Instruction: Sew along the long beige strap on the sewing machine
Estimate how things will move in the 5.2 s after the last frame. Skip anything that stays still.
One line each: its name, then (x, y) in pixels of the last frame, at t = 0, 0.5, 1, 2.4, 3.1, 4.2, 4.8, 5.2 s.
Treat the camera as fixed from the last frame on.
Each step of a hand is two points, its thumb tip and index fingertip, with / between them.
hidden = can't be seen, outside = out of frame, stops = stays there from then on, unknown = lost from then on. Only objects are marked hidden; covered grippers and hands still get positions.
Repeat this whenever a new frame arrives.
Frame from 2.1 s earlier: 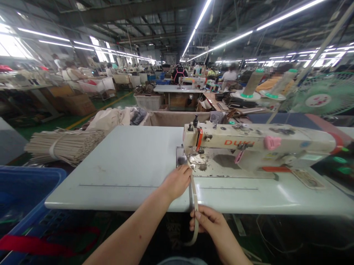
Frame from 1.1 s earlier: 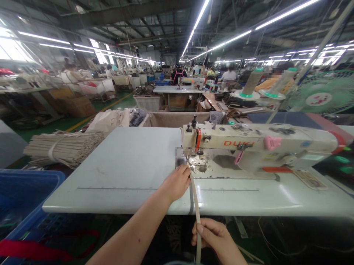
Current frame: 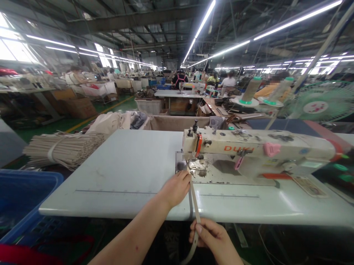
long beige strap: (196, 206) (196, 213) (196, 214) (203, 206) (199, 212) (195, 213) (195, 209) (197, 210)
right hand: (195, 224)/(190, 229) (195, 226)/(192, 235) (191, 230)/(192, 234) (207, 225)/(205, 220) (197, 236)/(194, 226) (192, 229)/(191, 231) (196, 224)/(191, 228) (197, 221)/(192, 238)

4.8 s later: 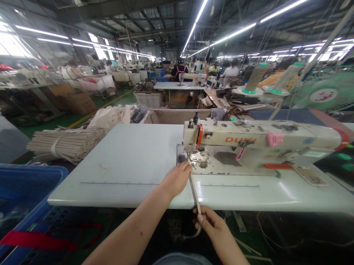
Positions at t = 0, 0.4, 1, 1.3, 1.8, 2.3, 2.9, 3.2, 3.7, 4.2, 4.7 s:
right hand: (197, 212)/(193, 216) (198, 209)/(194, 224) (201, 214)/(198, 232) (198, 215)/(197, 232) (197, 213)/(195, 228) (195, 210)/(192, 223) (194, 210)/(192, 221) (196, 212)/(194, 224) (194, 203)/(190, 205) (198, 209)/(194, 218) (198, 214)/(193, 226)

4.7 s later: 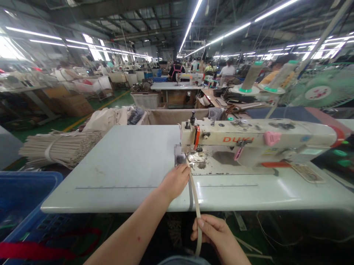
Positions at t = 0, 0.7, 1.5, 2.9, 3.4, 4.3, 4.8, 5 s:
right hand: (197, 216)/(193, 229) (196, 220)/(192, 234) (194, 206)/(190, 211) (197, 212)/(191, 212) (197, 211)/(193, 220) (195, 210)/(192, 218) (197, 215)/(193, 227) (196, 217)/(193, 230)

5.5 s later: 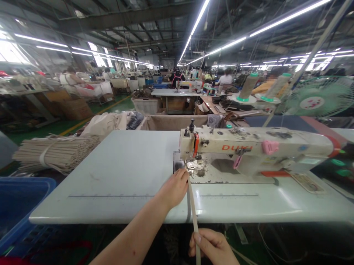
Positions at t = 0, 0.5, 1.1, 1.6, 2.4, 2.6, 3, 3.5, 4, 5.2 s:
right hand: (193, 232)/(191, 248) (193, 236)/(192, 250) (194, 225)/(189, 230) (195, 228)/(191, 237) (193, 229)/(191, 246) (194, 232)/(191, 244) (192, 236)/(192, 243) (191, 217)/(188, 220) (194, 226)/(190, 237) (193, 234)/(191, 244)

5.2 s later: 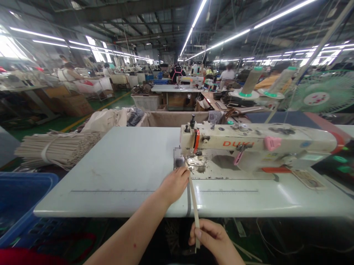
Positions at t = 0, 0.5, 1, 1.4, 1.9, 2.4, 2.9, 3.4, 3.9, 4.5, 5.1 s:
right hand: (193, 227)/(191, 237) (193, 217)/(190, 223) (194, 220)/(189, 232) (194, 223)/(190, 237) (193, 224)/(191, 239) (194, 226)/(191, 238) (194, 219)/(188, 222) (193, 221)/(189, 231) (194, 224)/(190, 236) (192, 226)/(190, 240) (191, 228)/(192, 236)

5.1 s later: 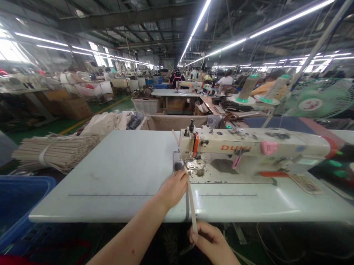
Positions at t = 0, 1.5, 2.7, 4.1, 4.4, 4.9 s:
right hand: (189, 232)/(191, 242) (191, 233)/(190, 256) (190, 225)/(187, 230) (194, 221)/(190, 238) (193, 223)/(189, 237) (191, 230)/(191, 242)

